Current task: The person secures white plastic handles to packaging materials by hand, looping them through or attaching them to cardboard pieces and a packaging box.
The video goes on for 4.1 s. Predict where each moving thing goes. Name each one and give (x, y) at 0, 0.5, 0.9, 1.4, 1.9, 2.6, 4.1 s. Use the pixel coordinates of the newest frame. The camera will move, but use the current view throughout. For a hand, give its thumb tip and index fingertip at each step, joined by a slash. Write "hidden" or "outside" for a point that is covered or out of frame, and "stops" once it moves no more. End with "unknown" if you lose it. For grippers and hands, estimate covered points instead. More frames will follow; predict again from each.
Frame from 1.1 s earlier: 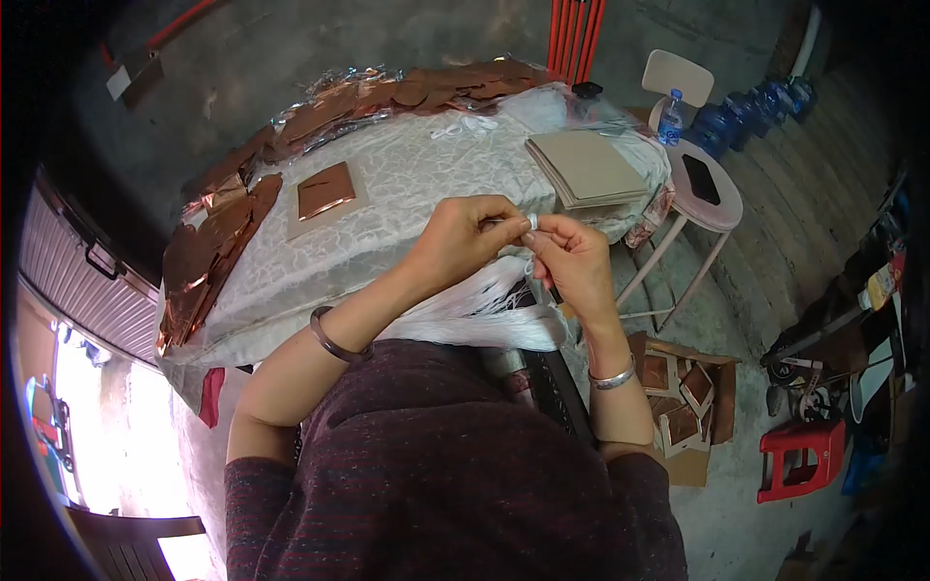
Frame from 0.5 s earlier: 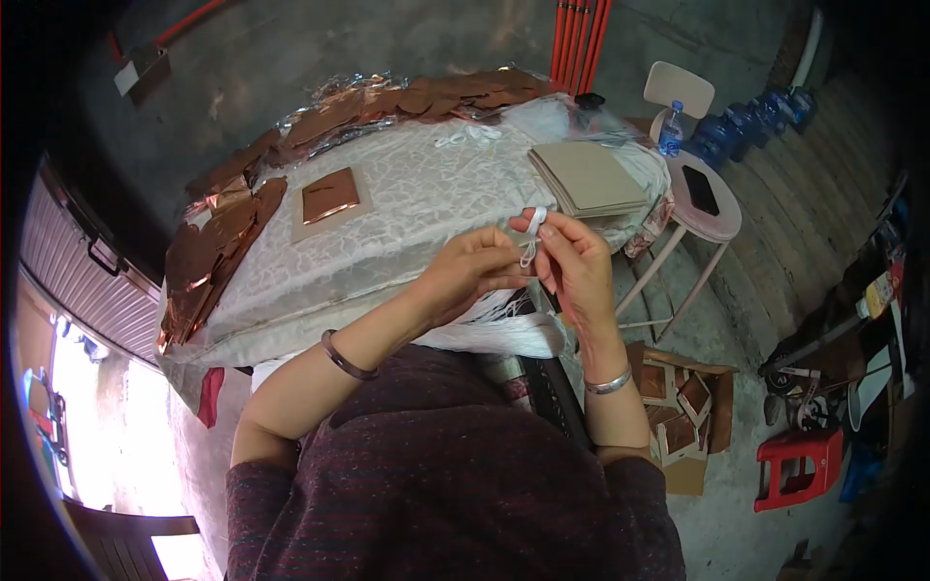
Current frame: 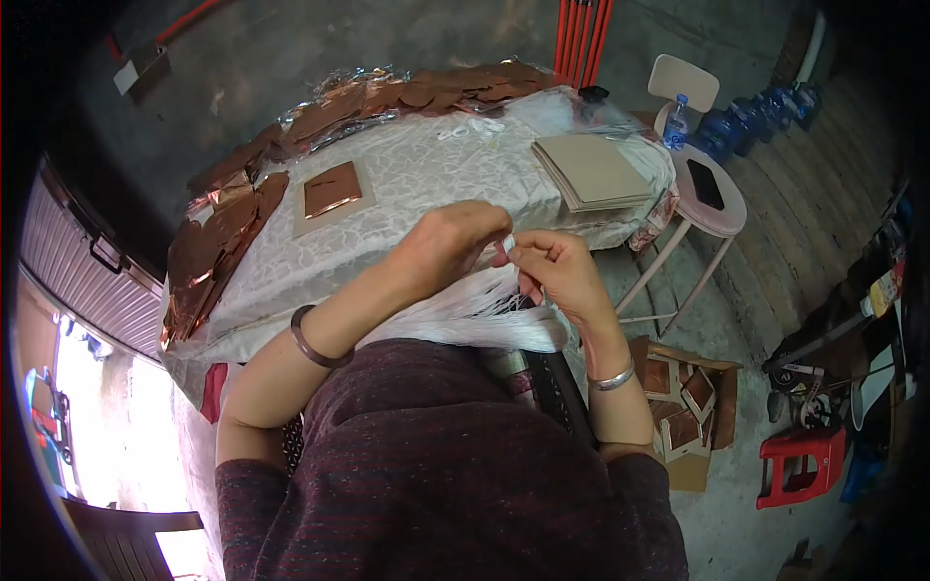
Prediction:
small white looped string handle: (509, 244) (526, 225) (532, 219) (516, 217) (505, 238) (497, 245) (502, 245)
left hand: (499, 238)/(500, 232) (511, 251)/(516, 235) (520, 251)/(522, 225) (498, 235)/(504, 225) (500, 229)/(504, 216) (489, 245)/(492, 241) (495, 252)/(509, 233)
right hand: (515, 246)/(504, 247) (536, 229)/(515, 225) (543, 222)/(522, 211) (525, 228)/(509, 208) (503, 245)/(492, 239) (499, 253)/(490, 254) (505, 246)/(519, 241)

